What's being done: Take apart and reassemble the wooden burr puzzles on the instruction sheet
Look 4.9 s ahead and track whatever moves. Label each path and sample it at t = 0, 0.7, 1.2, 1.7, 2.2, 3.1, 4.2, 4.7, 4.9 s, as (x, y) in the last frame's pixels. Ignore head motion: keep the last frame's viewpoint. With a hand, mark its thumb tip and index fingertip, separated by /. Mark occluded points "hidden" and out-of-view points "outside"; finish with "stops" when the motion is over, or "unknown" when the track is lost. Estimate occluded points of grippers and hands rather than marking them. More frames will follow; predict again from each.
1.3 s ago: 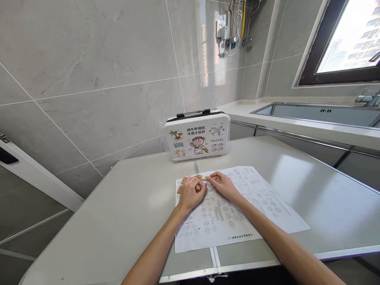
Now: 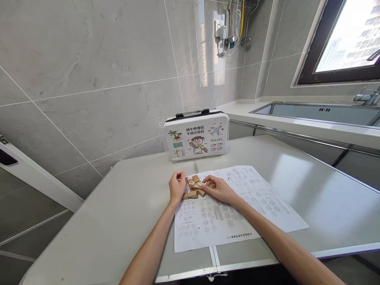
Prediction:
right hand: (201, 186)/(203, 186) (205, 179)/(208, 181) (203, 184)/(205, 188) (204, 184)/(201, 186) (200, 190)/(196, 192) (203, 188)/(199, 188) stops

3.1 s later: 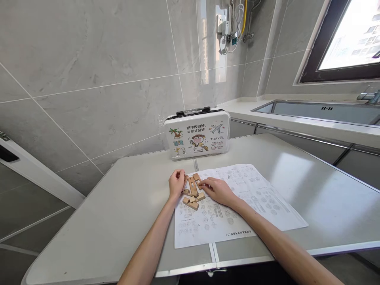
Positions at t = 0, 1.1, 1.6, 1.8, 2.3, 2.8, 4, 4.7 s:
left hand: (184, 170)/(185, 175) (184, 170)/(186, 175) (185, 171)/(186, 175) (185, 170)/(186, 175) (185, 170)/(186, 175) (185, 173)/(185, 175) (194, 181)/(192, 177) (194, 199)/(193, 177)

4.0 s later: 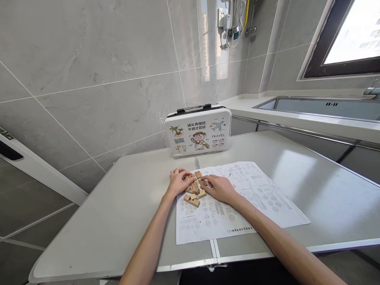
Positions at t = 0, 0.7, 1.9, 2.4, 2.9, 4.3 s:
flat brown slotted wooden piece: (194, 185) (193, 183) (193, 171) (189, 166) (193, 166) (197, 171)
flat brown notched wooden piece: (199, 177) (200, 178) (204, 177) (204, 168) (203, 172) (204, 175)
left hand: (195, 179)/(192, 175) (195, 196)/(193, 175) (199, 178)/(190, 162) (189, 167)/(190, 161) (189, 169)/(196, 162) (197, 179)/(201, 165)
right hand: (202, 185)/(202, 181) (203, 185)/(203, 181) (208, 181)/(214, 182) (207, 170)/(212, 179) (207, 171)/(211, 181) (207, 174)/(215, 182)

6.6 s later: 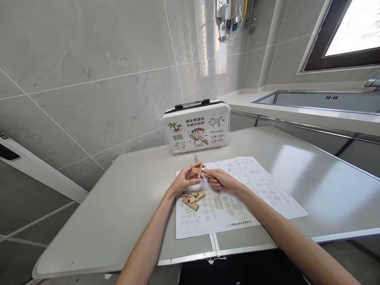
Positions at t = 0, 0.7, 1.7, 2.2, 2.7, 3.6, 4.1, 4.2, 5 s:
flat brown slotted wooden piece: (200, 170) (202, 166) (202, 167) (202, 167) (202, 167) (203, 166) (204, 165) (205, 164) hidden
flat brown notched wooden piece: (201, 173) (204, 168) (204, 167) (205, 168) (204, 168) (204, 167) (206, 166) stops
flat brown slotted wooden piece: hidden hidden (183, 163) (186, 165) (190, 163) (194, 162) (197, 161) (197, 161) (203, 163)
left hand: (201, 181)/(203, 163) (188, 168)/(186, 172) (185, 164)/(184, 164) (191, 164)/(187, 169) (190, 163)/(190, 165) (192, 164)/(194, 165) (192, 164)/(195, 167) (192, 164)/(196, 166) (197, 166)/(199, 166)
right hand: (204, 170)/(212, 179) (207, 164)/(212, 174) (207, 165)/(212, 174) (208, 165)/(212, 174) (207, 165)/(212, 175) (207, 165)/(212, 175) (209, 164)/(210, 173) stops

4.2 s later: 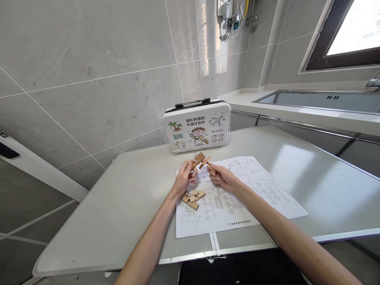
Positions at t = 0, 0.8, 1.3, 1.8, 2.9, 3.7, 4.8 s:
flat brown slotted wooden piece: (205, 163) hidden hidden hidden (201, 164) (200, 163) (240, 154)
flat brown notched wooden piece: (207, 165) (208, 166) (207, 168) (207, 169) (205, 174) (204, 174) (238, 157)
flat brown slotted wooden piece: (198, 160) (203, 163) (204, 163) (204, 164) (205, 168) (206, 168) (239, 156)
left hand: (193, 163)/(196, 165) (197, 165)/(200, 165) (196, 164)/(201, 166) (198, 165)/(201, 172) (199, 168)/(202, 174) (200, 169)/(201, 176) (203, 176)/(204, 180)
right hand: (210, 163)/(211, 171) (209, 165)/(209, 171) (209, 167)/(209, 175) (208, 169)/(209, 176) (207, 174)/(207, 182) (206, 178)/(210, 186) (232, 152)/(233, 157)

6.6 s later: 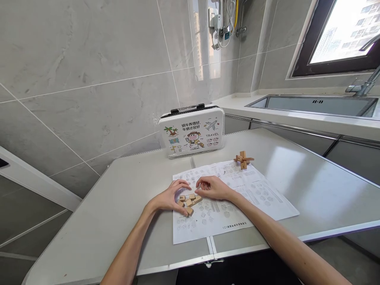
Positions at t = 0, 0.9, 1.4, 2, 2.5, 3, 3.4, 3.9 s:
light notched wooden block: (186, 209) (189, 193) (190, 194) (190, 194) (190, 194) (189, 193) (190, 183) (193, 175)
light notched wooden block: (195, 200) (195, 185) (196, 180) stops
light notched wooden block: (187, 197) (182, 188) (183, 187) (185, 182) (177, 175) (173, 174) (174, 175) (180, 179)
left hand: (186, 218)/(193, 192) (187, 199)/(185, 186) (183, 190)/(182, 186) (183, 184)/(181, 183) (172, 173)/(174, 174) (169, 174)/(170, 174) (169, 174)/(172, 174) (175, 175)/(180, 175)
right hand: (196, 192)/(198, 189) (197, 187)/(199, 185) (199, 182)/(200, 180) (201, 179)/(199, 179) (202, 181)/(202, 179) (192, 194)/(193, 193) (196, 183)/(192, 182) (198, 177)/(197, 173)

